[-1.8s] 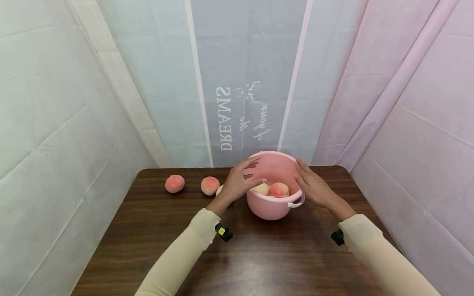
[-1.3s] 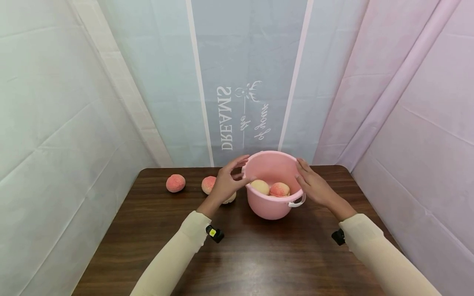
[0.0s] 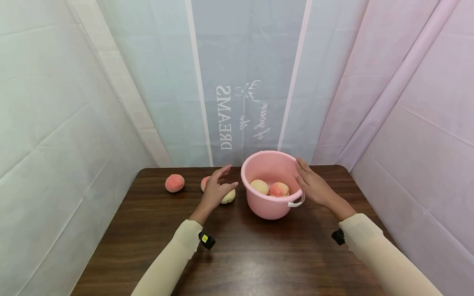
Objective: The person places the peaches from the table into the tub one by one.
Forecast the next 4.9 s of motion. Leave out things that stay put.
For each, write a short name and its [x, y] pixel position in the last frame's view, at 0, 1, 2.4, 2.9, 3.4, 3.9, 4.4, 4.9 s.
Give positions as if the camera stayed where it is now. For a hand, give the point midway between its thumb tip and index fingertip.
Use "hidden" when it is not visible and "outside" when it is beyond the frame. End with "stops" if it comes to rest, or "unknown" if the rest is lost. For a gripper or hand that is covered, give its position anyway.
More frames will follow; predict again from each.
pale yellow peach with pink blush: [227, 195] [227, 195] [230, 193] [230, 195] [230, 192] [226, 190] [224, 185] [226, 181]
left hand: [238, 175] [234, 183] [234, 194] [234, 194] [234, 194] [230, 192] [228, 186] [228, 180]

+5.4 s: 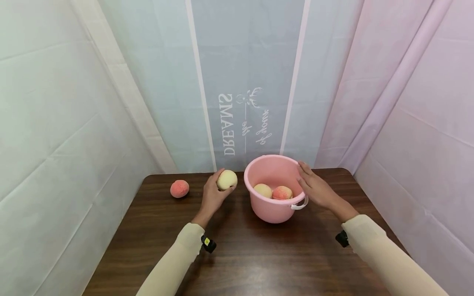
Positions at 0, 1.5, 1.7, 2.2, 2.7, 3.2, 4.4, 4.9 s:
pale yellow peach with pink blush: [227, 180] [236, 164] [238, 163] [243, 162] [249, 164] [254, 166] [264, 171] [266, 173]
left hand: [232, 179] [241, 162] [243, 162] [248, 160] [254, 163] [260, 165] [271, 170] [272, 171]

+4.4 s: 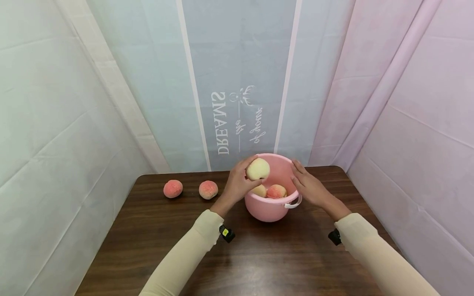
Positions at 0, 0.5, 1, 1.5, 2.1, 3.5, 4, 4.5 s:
pale yellow peach with pink blush: [258, 170] [260, 172] [267, 177] stops
left hand: [264, 169] [266, 170] [266, 170] [250, 172] [231, 174] [213, 180] [210, 181] [209, 183]

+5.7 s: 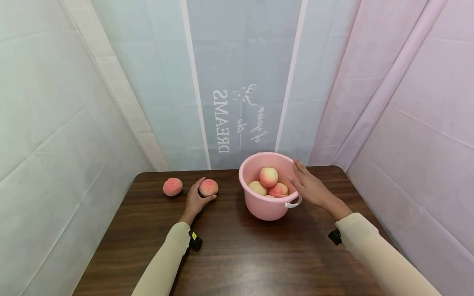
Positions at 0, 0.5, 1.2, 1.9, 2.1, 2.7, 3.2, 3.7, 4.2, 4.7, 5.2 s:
pink and yellow peach: [208, 187] [208, 188] [210, 186] [215, 179] [215, 178] [217, 174] [219, 171] [226, 169] [234, 169] [241, 169] [250, 169]
left hand: [212, 188] [211, 188] [214, 185] [219, 178] [219, 177] [221, 173] [222, 169] [230, 168] [238, 168] [245, 168] [255, 168]

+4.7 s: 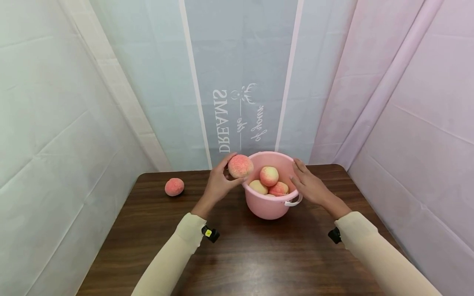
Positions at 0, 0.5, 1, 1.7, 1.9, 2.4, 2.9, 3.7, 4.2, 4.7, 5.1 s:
pink and yellow peach: [240, 167] [249, 167] [256, 169] [258, 188] stops
left hand: [245, 166] [254, 166] [261, 168] [266, 171] [266, 171] [263, 167] [251, 165] [237, 164] [229, 167] [222, 170] [217, 171]

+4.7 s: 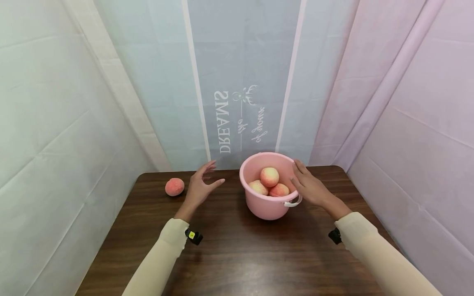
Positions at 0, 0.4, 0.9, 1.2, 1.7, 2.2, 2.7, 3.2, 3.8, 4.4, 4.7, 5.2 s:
left hand: [223, 171] [218, 172] [208, 173] [203, 172] [196, 175] [190, 177] [183, 178] [176, 179] [174, 182] stops

